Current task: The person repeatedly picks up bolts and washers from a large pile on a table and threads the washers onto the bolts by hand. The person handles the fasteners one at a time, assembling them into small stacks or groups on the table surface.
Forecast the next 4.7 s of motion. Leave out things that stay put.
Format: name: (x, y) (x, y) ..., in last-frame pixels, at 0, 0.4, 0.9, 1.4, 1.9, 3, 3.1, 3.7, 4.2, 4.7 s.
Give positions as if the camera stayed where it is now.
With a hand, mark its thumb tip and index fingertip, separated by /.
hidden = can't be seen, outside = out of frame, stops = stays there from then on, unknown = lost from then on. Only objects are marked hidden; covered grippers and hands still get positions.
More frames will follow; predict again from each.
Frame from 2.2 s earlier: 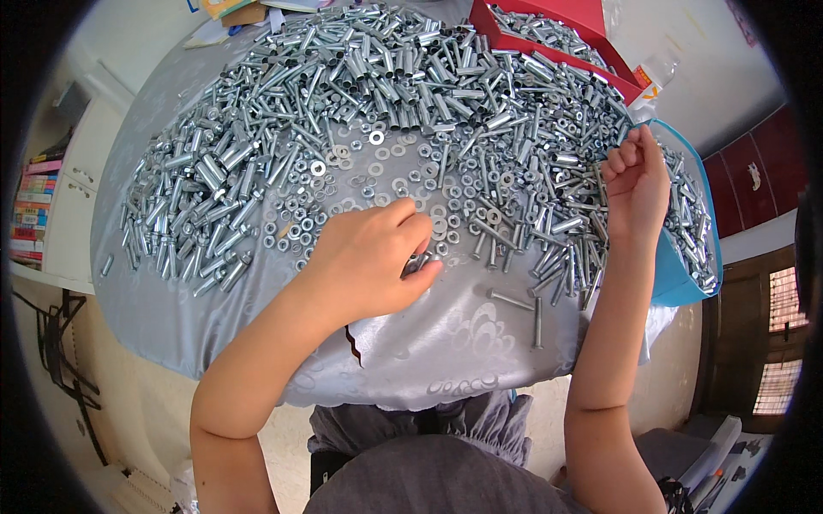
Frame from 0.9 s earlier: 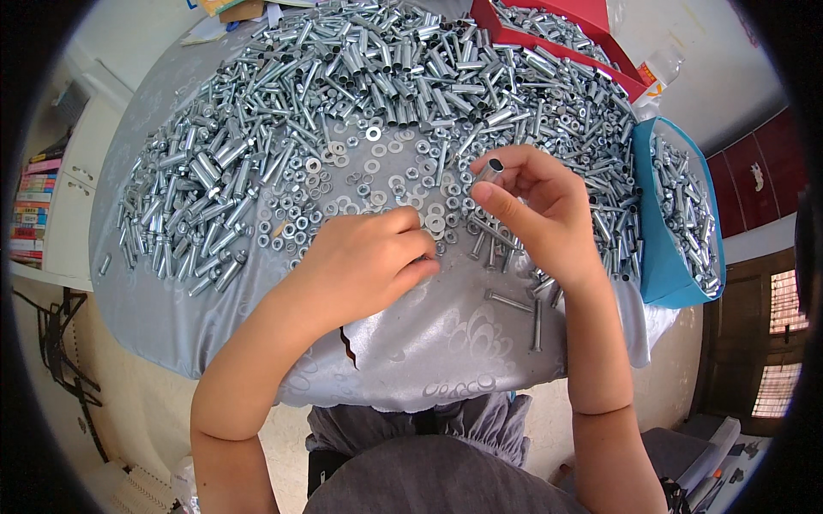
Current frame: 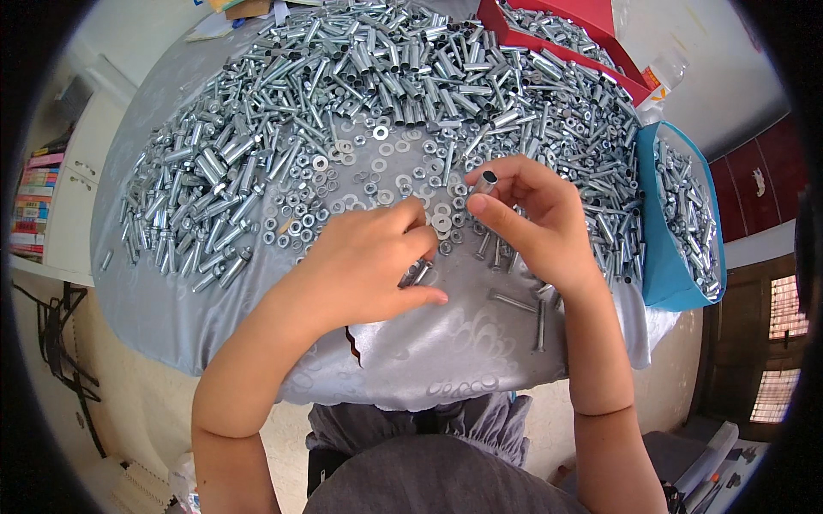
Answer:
metal anchor sleeve tube: (485, 182) (485, 183) (484, 185) (469, 197) (468, 201) (444, 195) (431, 199) (282, 110) (291, 106) (295, 107)
long threaded steel bolt: (420, 272) (420, 278) (428, 277) (431, 270) (421, 192) hidden hidden (299, 93) (305, 87) (309, 89)
left hand: (436, 295)/(421, 259) (421, 299)/(423, 275) (425, 292)/(431, 269) (421, 255)/(442, 239) (389, 166)/(398, 151) (424, 205)/(431, 177) (438, 219)/(436, 187) (263, 98)/(278, 159) (267, 96)/(286, 156) (268, 96)/(291, 158)
right hand: (475, 205)/(476, 181) (473, 205)/(474, 182) (471, 208)/(473, 184) (473, 214)/(471, 180) (468, 216)/(463, 190) (464, 207)/(468, 196) (461, 210)/(465, 198) (403, 207)/(394, 196) (376, 209)/(383, 196) (378, 208)/(386, 196)

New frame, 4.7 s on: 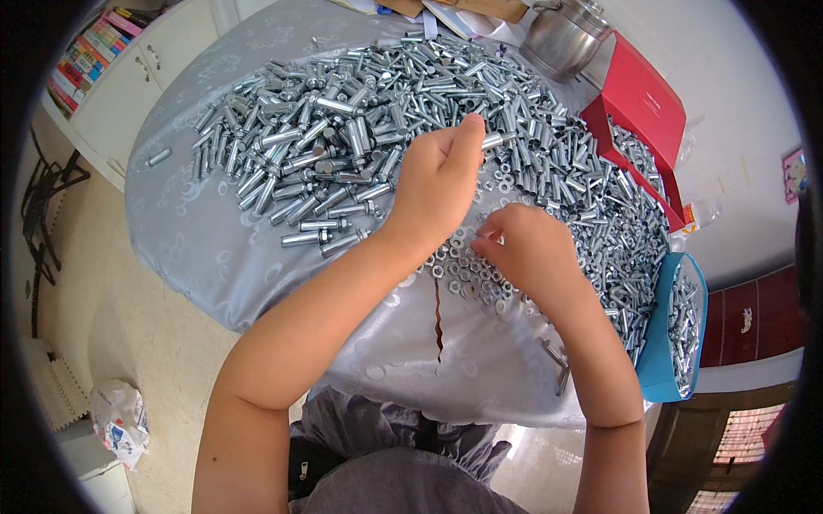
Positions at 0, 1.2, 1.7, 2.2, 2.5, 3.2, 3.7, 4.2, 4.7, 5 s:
metal anchor sleeve tube: (490, 141) (538, 233) (537, 289) (539, 313) (545, 291) (538, 273) (536, 263) (541, 280) (545, 276) (547, 284)
long threaded steel bolt: (508, 136) (551, 237) (547, 294) (551, 319) (553, 295) (555, 282) (554, 271) (557, 287) (559, 281) hidden
flat steel washer: hidden (562, 281) (556, 296) (556, 323) (555, 295) (550, 279) (548, 269) (552, 285) (556, 281) hidden
steel hex nut: hidden hidden hidden hidden hidden (544, 296) (523, 299) (560, 290) (559, 283) (550, 289)
left hand: (473, 118)/(462, 177) (538, 207)/(494, 246) (547, 265)/(506, 291) (554, 290)/(511, 306) (556, 271)/(511, 290) (558, 237)/(510, 276) (552, 227)/(504, 268) (557, 247)/(517, 284) (553, 248)/(514, 290) (559, 268)/(520, 294)
right hand: (484, 245)/(491, 238) (559, 291)/(570, 279) (552, 310)/(562, 293) (553, 331)/(562, 311) (554, 306)/(561, 292) (545, 327)/(567, 276) (531, 312)/(534, 293) (558, 297)/(566, 276) (556, 296)/(562, 275) (555, 288)/(543, 292)

